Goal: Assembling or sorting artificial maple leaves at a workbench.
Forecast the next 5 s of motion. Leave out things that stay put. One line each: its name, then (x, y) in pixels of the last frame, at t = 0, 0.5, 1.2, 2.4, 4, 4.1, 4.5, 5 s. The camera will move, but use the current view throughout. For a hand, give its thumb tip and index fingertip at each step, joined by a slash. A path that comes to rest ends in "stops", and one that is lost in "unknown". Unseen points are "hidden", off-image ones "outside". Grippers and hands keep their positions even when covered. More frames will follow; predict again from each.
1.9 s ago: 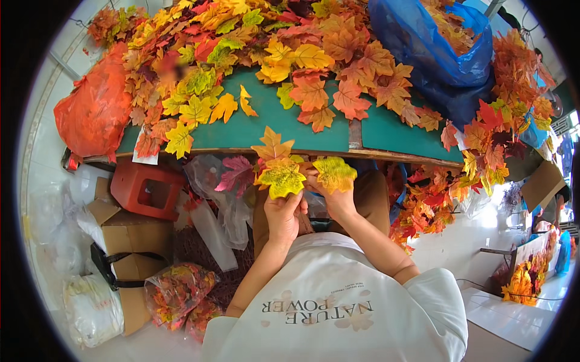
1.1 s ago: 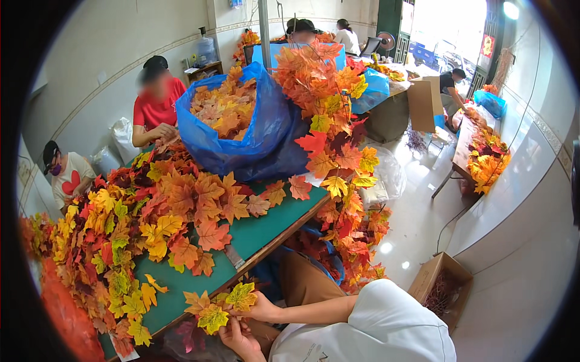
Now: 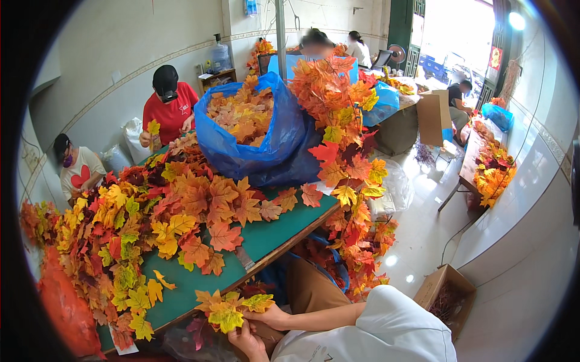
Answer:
left hand: (246, 319)/(239, 315) (245, 316)/(240, 313) (251, 312)/(247, 310) (248, 313)/(246, 312) (255, 316)/(249, 309) (255, 316)/(248, 310) (257, 324)/(251, 316) (220, 325)/(215, 318)
right hand: (244, 312)/(243, 309) (248, 314)/(248, 312) (256, 303)/(255, 303) (255, 309)/(254, 310) (258, 309)/(256, 308) (258, 310)/(257, 308) (243, 311)/(239, 307) (262, 328)/(257, 332)

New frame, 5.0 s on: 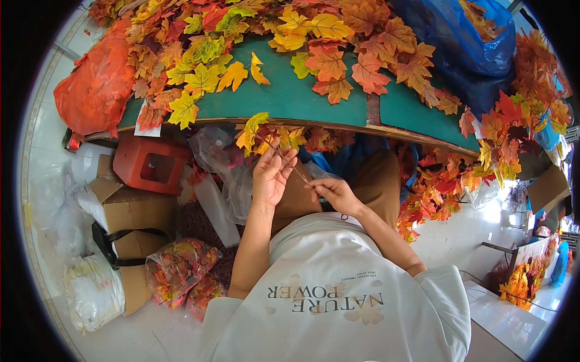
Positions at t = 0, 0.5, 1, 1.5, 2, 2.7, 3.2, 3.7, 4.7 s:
artificial maple leaf garland stem: (274, 140) (267, 145) (268, 146) (274, 149) (287, 146) (295, 145) (295, 144) (278, 146) (263, 144)
left hand: (279, 154)/(279, 142) (294, 164)/(289, 154) (289, 171)/(293, 160) (298, 178)/(303, 175) (304, 191)/(311, 191) (301, 191)/(309, 188) (302, 192)/(310, 188) (291, 172)/(293, 159) (276, 164)/(275, 155)
right hand: (316, 188)/(306, 188) (322, 183)/(315, 173) (315, 216)/(306, 186) (315, 170)/(305, 162) (305, 161)/(298, 154) (307, 164)/(303, 162) (309, 163)/(309, 148) (310, 174)/(299, 172) (333, 173)/(326, 167)

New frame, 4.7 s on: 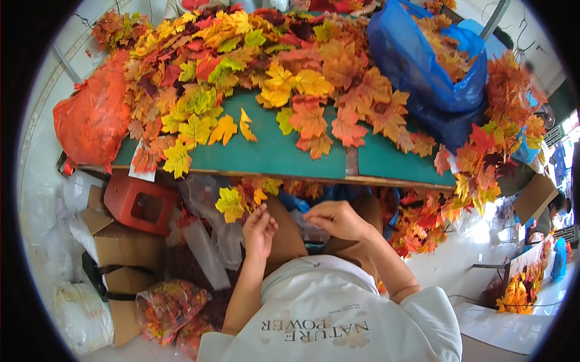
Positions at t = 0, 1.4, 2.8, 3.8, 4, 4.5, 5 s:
artificial maple leaf garland stem: (252, 195) (281, 197) (237, 205) (229, 213) stops
orange-red maple leaf: (307, 119) (325, 199) (351, 203) (351, 205) (351, 205) (348, 207) (332, 221)
salmon-red maple leaf: (349, 128) (277, 185) (327, 196) (328, 199) (328, 199) (328, 203) (339, 203)
left hand: (264, 213)/(263, 205) (293, 207)/(291, 192) (213, 235)/(216, 224) (193, 240)/(197, 228) (190, 240)/(194, 229) stops
right hand: (317, 221)/(310, 216) (302, 202)/(302, 198) (345, 204)/(339, 205) (345, 206)/(339, 207) (344, 206)/(338, 207) (341, 208)/(336, 208) (333, 212)/(329, 213)

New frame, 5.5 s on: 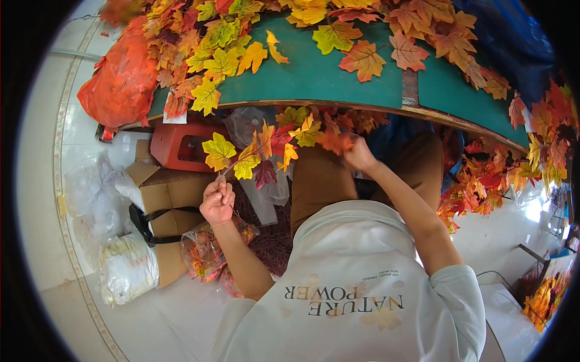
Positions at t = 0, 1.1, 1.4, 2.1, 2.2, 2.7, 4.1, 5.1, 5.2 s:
artificial maple leaf garland stem: (270, 147) (304, 152) (306, 151) (311, 148) (310, 148) (311, 148) (315, 150) (323, 149) (325, 147)
orange-red maple leaf: (334, 142) (382, 178) (383, 180) (384, 180) (385, 180) (386, 180) (390, 176) (398, 174) (396, 176)
salmon-red maple leaf: hidden (397, 144) (397, 146) (398, 144) (399, 144) (399, 144) (404, 144) (412, 145) (410, 143)
left hand: (218, 195)/(223, 183) (224, 200)/(231, 195) (225, 198)/(232, 193) (230, 196)/(238, 191) (230, 195)/(238, 190) (228, 188)/(238, 192) (244, 185)/(245, 194) (276, 191)/(275, 192) (270, 189)/(273, 181)
right hand: (340, 147)/(336, 142) (392, 133)/(373, 122) (391, 135)/(373, 125) (394, 136)/(378, 125) (394, 136)/(378, 125) (395, 136)/(379, 125) (399, 134)/(382, 124) (410, 131)/(388, 123) (407, 132)/(383, 125)

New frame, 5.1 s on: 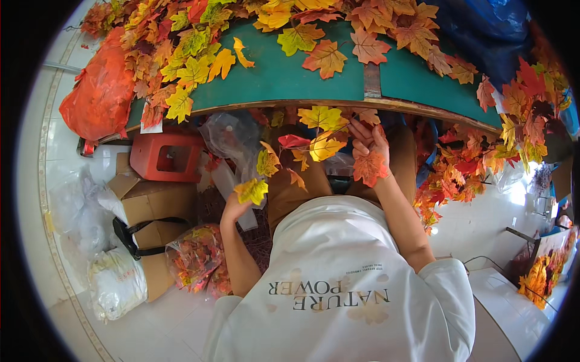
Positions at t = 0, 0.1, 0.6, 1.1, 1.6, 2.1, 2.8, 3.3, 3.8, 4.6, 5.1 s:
artificial maple leaf garland stem: (295, 149) (295, 146) (306, 141) (309, 142) (312, 143) (320, 160) (324, 166) (316, 168) (310, 160) (292, 146) (310, 141)
orange-red maple leaf: (370, 167) (368, 169) (371, 170) (371, 170) (373, 168) (371, 159) (363, 156) (375, 158) (378, 174) (260, 33) (260, 33)
salmon-red maple leaf: (382, 138) (380, 136) (382, 136) (383, 137) (384, 134) (381, 123) (371, 120) (366, 121) (371, 112) (223, 38) (223, 38)
left hand: (253, 195)/(252, 195) (247, 193)/(248, 184) (282, 145)/(282, 132) (279, 147)/(282, 141) (295, 148)/(290, 144) (307, 174)/(307, 176) (319, 189)/(323, 184) (309, 182)/(311, 177) (304, 175)/(305, 170) (290, 151)/(290, 145) (305, 151)/(304, 145)
right hand: (379, 124)/(357, 119) (376, 125)/(352, 120) (378, 126)/(355, 120) (380, 127)/(357, 122) (382, 125)/(359, 119) (378, 116)/(356, 108) (361, 111)/(342, 105) (359, 131)/(355, 127) (356, 142)/(351, 143) (298, 167)/(299, 157) (320, 170)/(319, 157)

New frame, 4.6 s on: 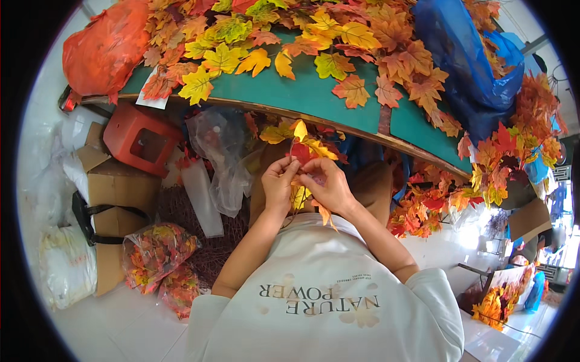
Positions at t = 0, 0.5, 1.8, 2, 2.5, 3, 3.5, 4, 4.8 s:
artificial maple leaf garland stem: (301, 158) (319, 157) (327, 162) (323, 164) (322, 173) (322, 175) stops
orange maple leaf with red tips: (352, 91) (352, 91) (352, 91) (400, 84) (359, 154) (358, 157) (358, 163) (357, 166) (342, 157)
salmon-red maple leaf: (388, 92) (388, 92) (391, 84) (396, 70) (312, 139) (318, 141) (327, 136) (326, 141) (310, 127)
left hand: (296, 162)/(296, 158) (312, 165)/(312, 160) (308, 161)/(308, 155) (310, 163)/(309, 156) (328, 171)/(323, 163) (329, 170)/(324, 161) (330, 169)/(325, 160) (330, 169)/(325, 161) (316, 152)/(316, 147)
right hand: (306, 178)/(308, 170) (322, 185)/(324, 173) (380, 97)/(375, 88) (411, 98)/(411, 94) (338, 158)/(339, 154) (338, 160)/(339, 157) (340, 159)/(339, 156) (339, 161)/(338, 158) (326, 178)/(319, 166)

